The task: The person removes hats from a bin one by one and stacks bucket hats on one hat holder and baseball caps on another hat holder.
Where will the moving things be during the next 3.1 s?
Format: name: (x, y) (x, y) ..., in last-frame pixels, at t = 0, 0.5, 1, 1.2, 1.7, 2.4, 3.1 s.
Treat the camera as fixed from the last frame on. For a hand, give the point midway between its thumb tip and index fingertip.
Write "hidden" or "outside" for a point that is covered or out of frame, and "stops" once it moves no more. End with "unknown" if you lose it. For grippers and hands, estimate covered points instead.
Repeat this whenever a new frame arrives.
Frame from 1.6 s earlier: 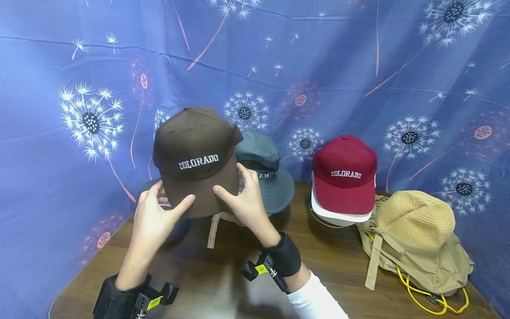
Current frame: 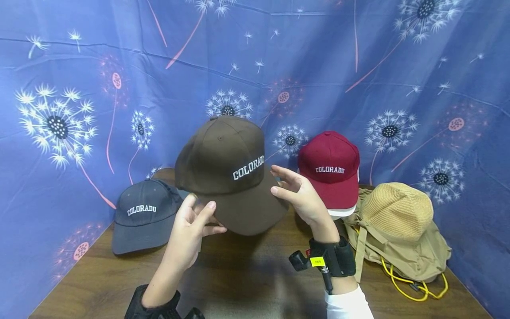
brown Colorado baseball cap: (228, 172) (229, 172) (210, 149) (211, 148) (221, 153) (222, 175) (230, 189)
left hand: (219, 200) (225, 199) (232, 187) (240, 185) (255, 190) (261, 205) (268, 203)

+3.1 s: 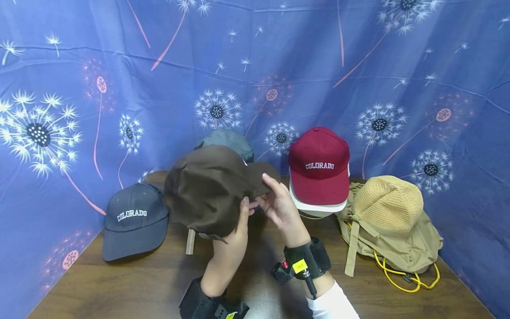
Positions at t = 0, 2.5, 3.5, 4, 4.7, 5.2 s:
brown Colorado baseball cap: (215, 190) (249, 160) (279, 151) (259, 155) (252, 161) (279, 143)
left hand: (254, 201) (227, 203) (268, 181) (246, 172) (237, 176) (266, 166)
right hand: (267, 176) (307, 164) (302, 170) (306, 168) (313, 168) (328, 168)

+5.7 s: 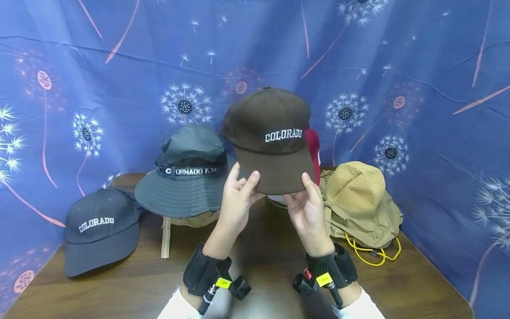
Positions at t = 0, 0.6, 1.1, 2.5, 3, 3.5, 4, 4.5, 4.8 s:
brown Colorado baseball cap: (271, 139) (282, 124) (291, 113) (291, 140) (292, 150) stops
left hand: (260, 165) (267, 145) (275, 129) (278, 154) (277, 168) (279, 170) (276, 173) (268, 184) (268, 201)
right hand: (306, 170) (316, 154) (319, 138) (320, 159) (319, 172) (319, 176) (333, 180) (311, 190) (291, 195)

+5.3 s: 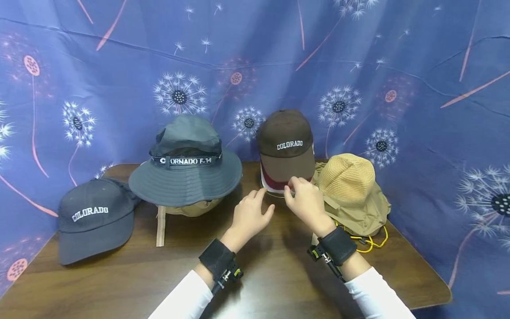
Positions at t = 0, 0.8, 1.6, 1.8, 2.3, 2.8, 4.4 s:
tan bucket hat with woven crown: (349, 190) (349, 190) (353, 188) (351, 187) (357, 183) (359, 176) hidden
left hand: (275, 199) (321, 199) (326, 199) (326, 200) (331, 197) (328, 191) unknown
right hand: (295, 189) (379, 192) (395, 210) (391, 213) (404, 203) (414, 189) unknown

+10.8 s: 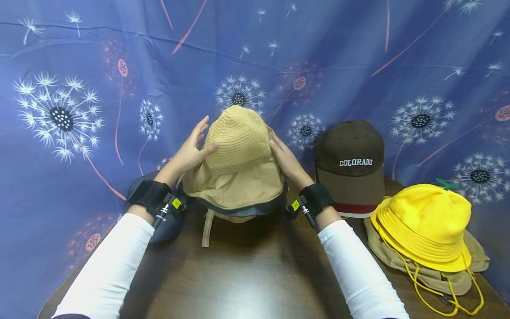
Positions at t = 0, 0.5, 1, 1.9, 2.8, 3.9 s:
left hand: (216, 128) (226, 136) (225, 139) (216, 128) (327, 218) (388, 222)
right hand: (276, 136) (274, 147) (273, 149) (281, 150) (331, 202) (464, 228)

